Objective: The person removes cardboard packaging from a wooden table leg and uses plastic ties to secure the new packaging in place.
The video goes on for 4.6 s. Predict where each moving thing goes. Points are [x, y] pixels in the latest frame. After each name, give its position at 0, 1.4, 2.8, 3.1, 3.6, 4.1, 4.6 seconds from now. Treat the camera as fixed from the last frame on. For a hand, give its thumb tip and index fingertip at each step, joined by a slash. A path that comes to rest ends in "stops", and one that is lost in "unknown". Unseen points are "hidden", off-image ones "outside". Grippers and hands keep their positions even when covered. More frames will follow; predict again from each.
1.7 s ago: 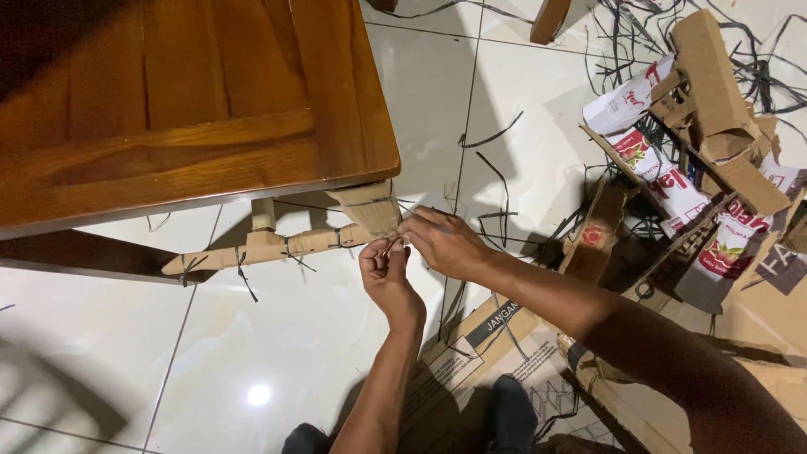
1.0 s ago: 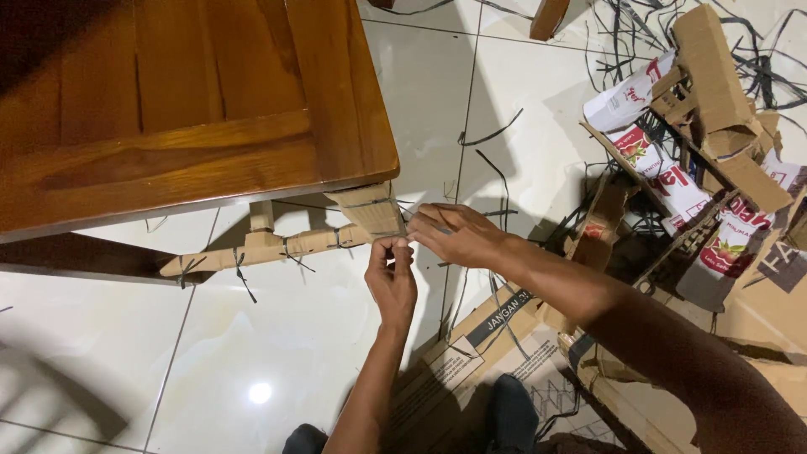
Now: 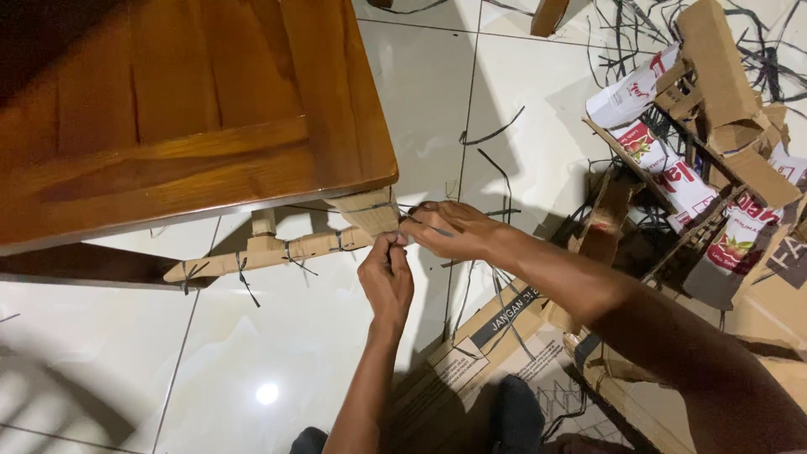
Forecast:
left hand: [392, 247]/[405, 246] [401, 244]/[409, 245] [403, 239]/[408, 245] [416, 231]/[419, 238] [400, 226]/[404, 225] [397, 226]/[395, 238] [395, 225]/[390, 242]
right hand: [413, 236]/[419, 237] [413, 226]/[430, 232] [409, 231]/[400, 221] [400, 227]/[396, 217] [406, 223]/[400, 222] [408, 227]/[400, 221] [409, 226]/[410, 219]

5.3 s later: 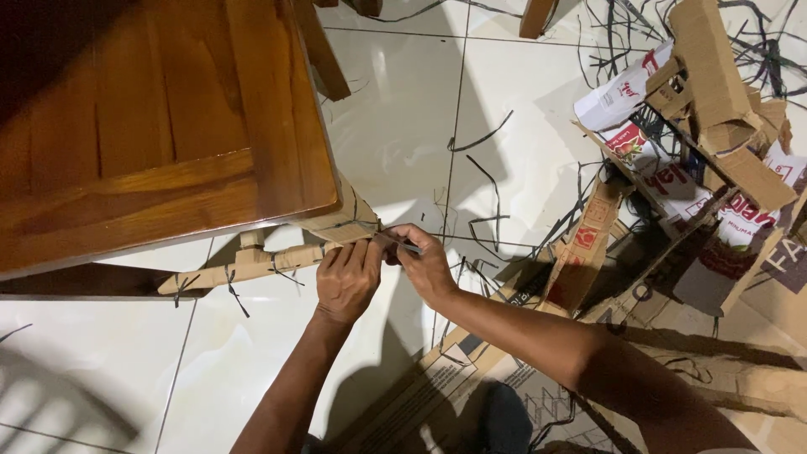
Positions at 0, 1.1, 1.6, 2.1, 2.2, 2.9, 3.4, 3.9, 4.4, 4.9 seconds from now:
left hand: [372, 242]/[369, 262] [371, 244]/[368, 260] [371, 258]/[373, 256] [374, 254]/[375, 248] [375, 252]/[374, 249] [381, 249]/[381, 249] [376, 250]/[379, 250] [376, 250]/[380, 253] [390, 245]/[394, 246] [387, 244]/[389, 243]

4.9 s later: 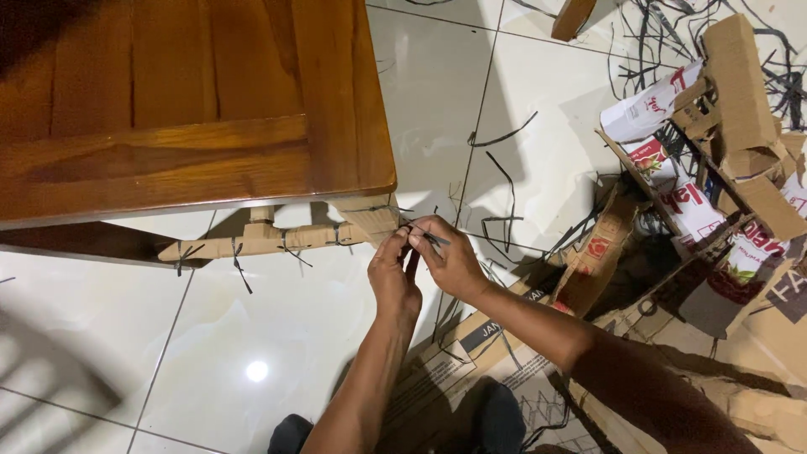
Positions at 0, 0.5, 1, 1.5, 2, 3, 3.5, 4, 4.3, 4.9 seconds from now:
wooden chair: [187, 103] [187, 103] [187, 103] [187, 103] [187, 103] [187, 103] [187, 103] [191, 61] [213, 62] [178, 78]
left hand: [407, 232]/[407, 231] [406, 241]/[404, 239] [387, 269]/[362, 246] [372, 264]/[356, 244] [329, 232]/[337, 236] [350, 237]/[352, 245] [218, 315]/[224, 300] [147, 230]/[126, 218] [168, 252]/[142, 237] [239, 263]/[204, 243]
right hand: [413, 233]/[413, 234] [423, 252]/[421, 244] [396, 250]/[397, 225] [378, 253]/[390, 215] [364, 245]/[397, 215] [390, 221]/[423, 197] [354, 212]/[408, 193] [363, 205]/[409, 184] [383, 181]/[413, 165] [386, 96]/[426, 75]

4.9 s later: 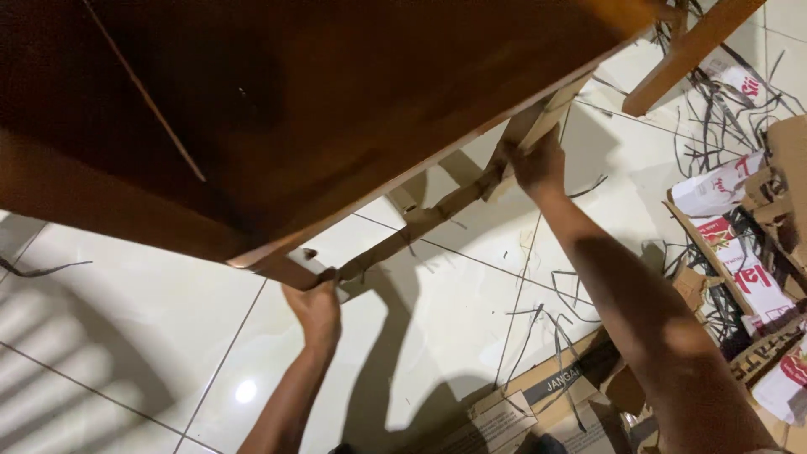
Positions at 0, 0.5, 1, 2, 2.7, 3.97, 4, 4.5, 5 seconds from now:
wooden chair: [296, 101] [367, 84] [398, 103] stops
creased brown cardboard strip with red stamp: [681, 293] [681, 293] [681, 293] [674, 333] [569, 321] outside [743, 395] stops
long folded brown cardboard piece: [792, 170] [792, 170] [792, 170] [792, 170] [792, 170] [792, 170] [792, 170] [792, 170] outside
left hand: [339, 276]/[313, 252] [396, 284]/[369, 244] [493, 367]/[501, 350] [560, 357]/[566, 307] [524, 332]/[507, 292] [632, 420]/[633, 398] [624, 417]/[627, 398] [544, 324]/[544, 324] [527, 300]/[528, 298]
right hand: [502, 143]/[542, 130] [516, 165]/[522, 151] [580, 351]/[571, 342] [632, 373]/[630, 372] [593, 260]/[595, 270] [755, 404]/[784, 390] [759, 402]/[800, 387] [702, 250]/[710, 235] [698, 230]/[708, 216]

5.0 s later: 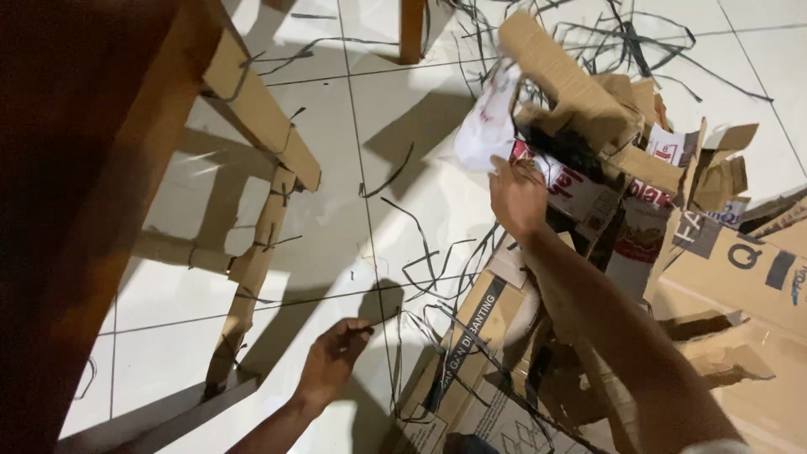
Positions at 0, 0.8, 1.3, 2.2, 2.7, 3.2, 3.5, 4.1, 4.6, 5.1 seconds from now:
curved cardboard piece with white printed side: [487, 122] [277, 368] [224, 449] [162, 409] [164, 408] [156, 411] [144, 425] [139, 429] [163, 418] [153, 429]
long folded brown cardboard piece: [561, 78] [518, 123] stops
left hand: [366, 335]/[370, 329] outside/[248, 378] outside [180, 429]/[136, 411] [188, 433]/[139, 419] [185, 421]/[142, 407] [186, 421]/[139, 406] [192, 407]/[161, 392] [188, 413]/[153, 411] [166, 414]/[112, 414]
right hand: [491, 174]/[492, 157] [268, 363]/[251, 333] outside [182, 439]/[184, 418] [203, 439]/[204, 415] [179, 450]/[199, 435] outside/[147, 439] outside [347, 353]/[341, 338] [465, 288]/[449, 275]

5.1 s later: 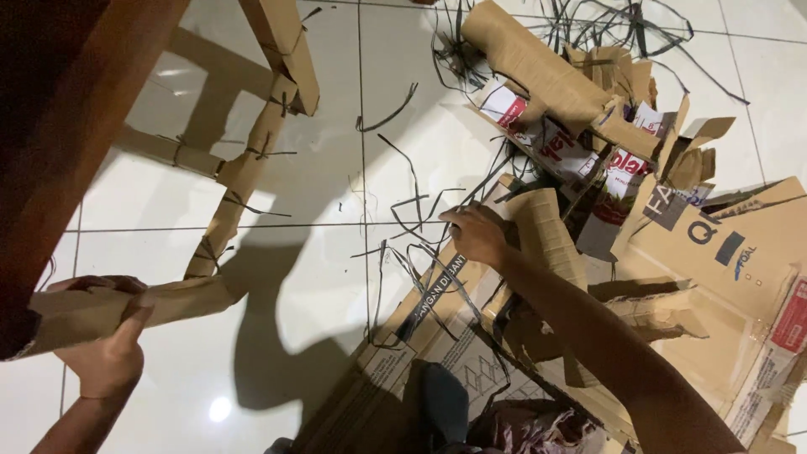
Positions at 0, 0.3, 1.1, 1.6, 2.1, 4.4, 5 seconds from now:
curved cardboard piece with white printed side: [132, 309] [129, 307] [136, 313] [134, 312] [143, 307] [136, 306] [145, 296]
black plastic tie strip: [414, 217] [414, 217] [358, 226] [362, 230] [362, 230] [367, 216] [246, 226]
left hand: [147, 297]/[90, 285] [149, 296]/[85, 284] [157, 300]/[125, 304] [172, 296]/[133, 297] [175, 294]/[141, 300] [160, 300]/[143, 293] [192, 292]/[152, 272]
right hand: [454, 229]/[440, 217] [441, 227]/[440, 237] [374, 252]/[378, 248] [375, 314]/[378, 312] [395, 353]/[404, 344] [362, 244]/[356, 242] [253, 249]/[246, 248]

